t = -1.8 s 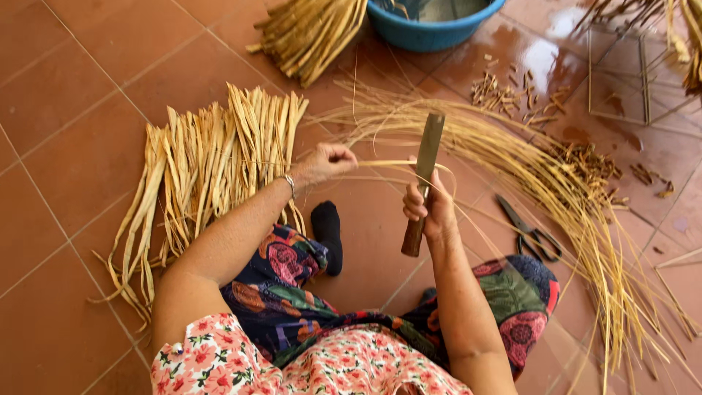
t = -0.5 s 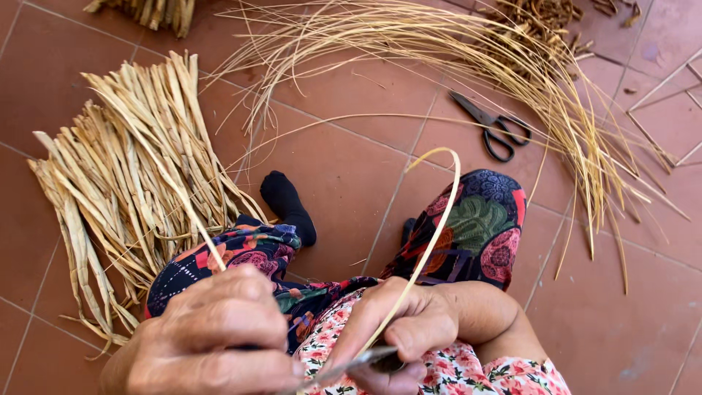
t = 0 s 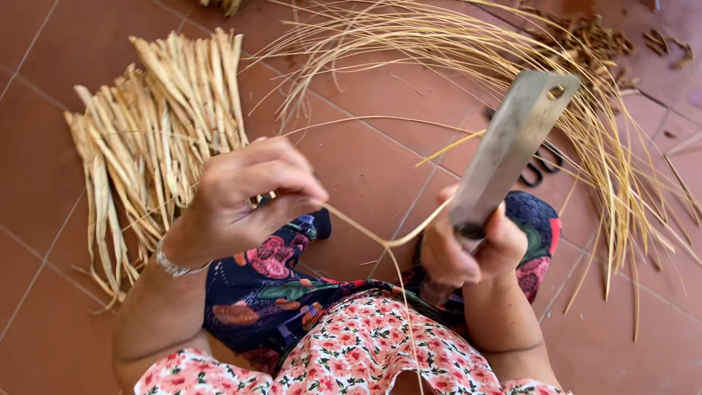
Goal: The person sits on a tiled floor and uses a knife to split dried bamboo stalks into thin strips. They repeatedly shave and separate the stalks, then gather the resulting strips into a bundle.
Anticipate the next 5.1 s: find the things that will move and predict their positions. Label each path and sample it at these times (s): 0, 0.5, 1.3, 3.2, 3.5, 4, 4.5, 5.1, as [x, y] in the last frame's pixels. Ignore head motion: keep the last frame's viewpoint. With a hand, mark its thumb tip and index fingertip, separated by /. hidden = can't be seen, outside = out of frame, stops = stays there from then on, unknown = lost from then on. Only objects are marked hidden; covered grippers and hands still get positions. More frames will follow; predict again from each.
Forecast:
knife with wooden handle: [483, 197] [445, 138] [447, 114] [505, 272] [534, 272] [540, 257] [543, 260] [545, 250]
single long bamboo strip: [389, 244] [366, 177] [350, 144] [454, 133] [445, 111] [435, 122] [481, 134] [488, 121]
left hand: [321, 205]/[317, 199] [333, 199]/[327, 196] [300, 159]/[298, 155] [522, 47]/[518, 49] [417, 102]/[419, 99] [398, 126]/[407, 101] [493, 170]/[492, 132] [514, 133]/[528, 130]
right hand: [510, 217]/[443, 211] [471, 132]/[426, 120] [467, 100]/[436, 91] [493, 281]/[523, 271] [505, 287]/[539, 276] [530, 259]/[566, 242] [534, 257]/[572, 238] [536, 248]/[573, 227]

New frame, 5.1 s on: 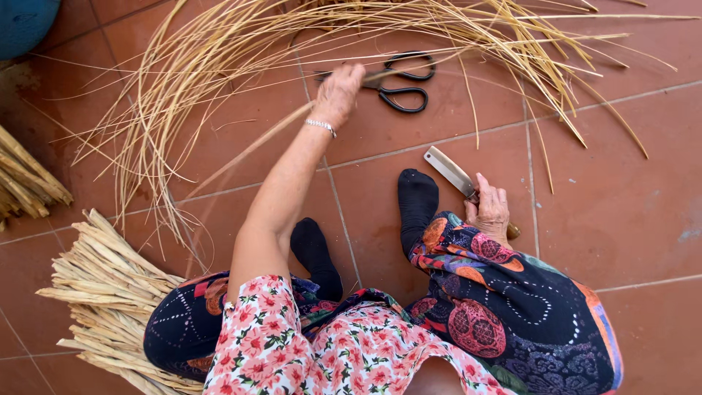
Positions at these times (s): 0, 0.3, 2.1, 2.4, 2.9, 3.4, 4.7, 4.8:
knife with wooden handle: [468, 190] [471, 185] [465, 184] [463, 181] [463, 185] [473, 195] [490, 211] [490, 211]
single long bamboo strip: [324, 99] [331, 71] hidden hidden hidden hidden hidden hidden
bundle of thin bamboo strips: [324, 22] [324, 22] [302, 12] [298, 36] [300, 46] [329, 89] [409, 179] [410, 180]
left hand: [357, 82]/[365, 70] [375, 52]/[381, 43] [329, 5]/outside [316, 101]/[304, 1] [289, 57]/[290, 47] [317, 100]/[314, 97] [404, 181]/[405, 161] [402, 173]/[405, 160]
right hand: [462, 189]/[474, 149] [464, 185]/[475, 146] [462, 200]/[475, 165] [460, 195]/[472, 161] [456, 194]/[470, 156] [460, 197]/[488, 166] [449, 140]/[436, 129] [445, 143]/[432, 130]

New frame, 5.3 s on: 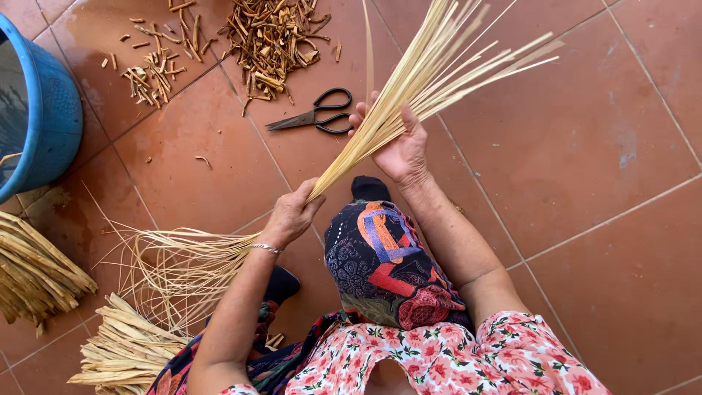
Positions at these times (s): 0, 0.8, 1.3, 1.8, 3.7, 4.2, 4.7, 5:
bundle of thin bamboo strips: [329, 178] [366, 170] [357, 155] [347, 162] [410, 43] [430, 26] [255, 23] [163, 171]
left hand: [322, 199]/[320, 180] [376, 178]/[352, 131] [372, 154]/[367, 145] [379, 158]/[370, 145] unknown
right hand: [408, 103]/[374, 96] [370, 139]/[368, 121] [374, 166]/[380, 162] [404, 122]/[391, 118] [378, 101]/[383, 67] [386, 51]/[392, 43] [385, 68]/[395, 63] [340, 42]/[351, 44]

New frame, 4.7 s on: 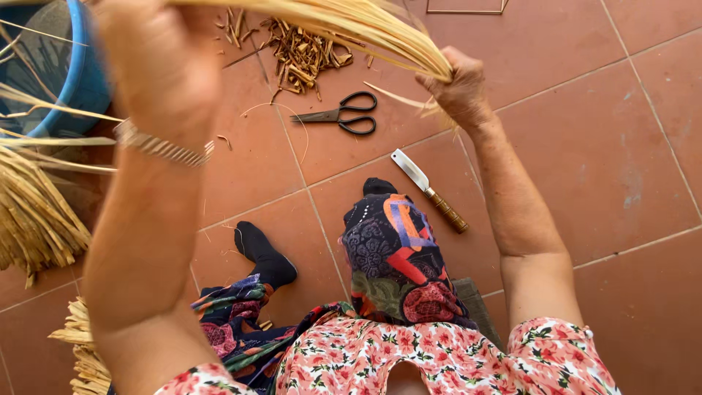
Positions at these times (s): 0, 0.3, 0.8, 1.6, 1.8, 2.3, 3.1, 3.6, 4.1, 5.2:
bundle of thin bamboo strips: [307, 13] [209, 122] [304, 174] [313, 167] [313, 168] [318, 175] [324, 178] [318, 181] stops
right hand: [418, 73]/[428, 70] [386, 36]/[396, 40] [329, 127]/[330, 123] [369, 120]/[372, 120] [368, 114]/[379, 112] [375, 115]/[384, 109] [472, 92]/[480, 97] [375, 136]/[382, 125] [457, 87]/[466, 90] [390, 120]/[397, 119]

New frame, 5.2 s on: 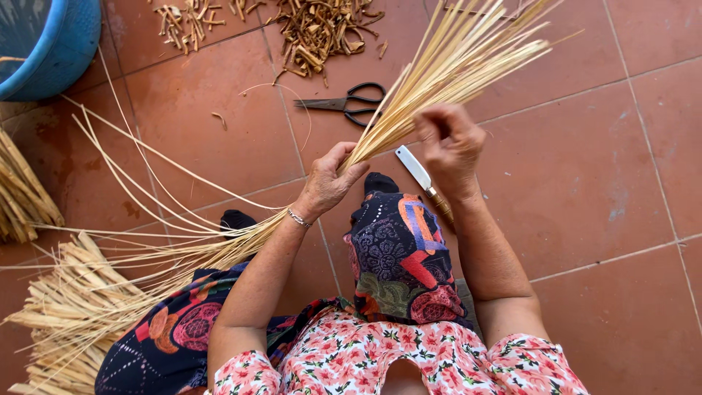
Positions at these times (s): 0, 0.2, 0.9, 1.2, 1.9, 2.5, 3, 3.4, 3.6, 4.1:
bundle of thin bamboo strips: [335, 176] [338, 174] [318, 190] [318, 199] [315, 198] [321, 204] stops
left hand: [366, 165]/[362, 150] [364, 168]/[361, 150] [367, 171]/[364, 140] [377, 175]/[373, 148] [382, 164]/[381, 170] [386, 179]/[388, 168] [380, 175]/[383, 178] [386, 177]/[388, 168] [388, 186]/[387, 174] [402, 177]/[396, 158]
right hand: [417, 115]/[424, 115] [492, 76]/[500, 78] [431, 119]/[417, 94] [418, 123]/[399, 117] [557, 110]/[491, 71] [519, 61]/[513, 59] [520, 63]/[514, 61] [433, 125]/[434, 113] [588, 59]/[548, 16] [589, 51]/[526, 14]

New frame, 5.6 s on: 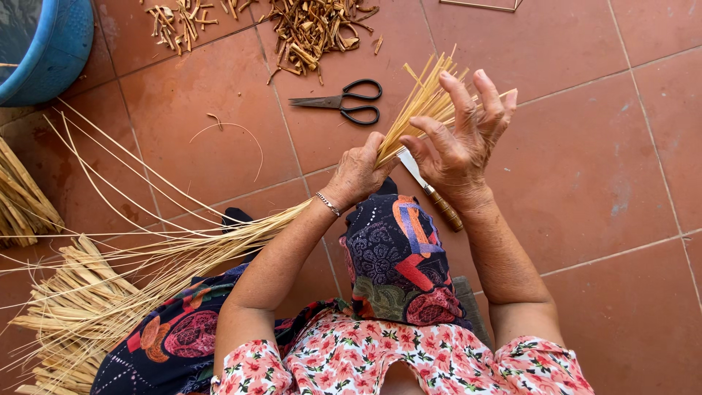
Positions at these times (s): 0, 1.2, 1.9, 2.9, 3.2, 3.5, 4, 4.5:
bundle of thin bamboo strips: [307, 208] [308, 209] [315, 210] [320, 208] [319, 206] [321, 207] stops
left hand: [398, 160]/[384, 147] [400, 171]/[393, 161] [396, 176]/[394, 164] [389, 151]/[392, 150] [390, 153]/[394, 151] [393, 151]/[393, 149] [393, 156]/[395, 154] [395, 159]/[397, 155]
right hand: [397, 135]/[414, 122] [509, 89]/[509, 53] [476, 71]/[460, 92] [478, 118]/[472, 111] [455, 120]/[451, 123] [500, 112]/[500, 102] [421, 130]/[431, 111] [453, 103]/[463, 103]

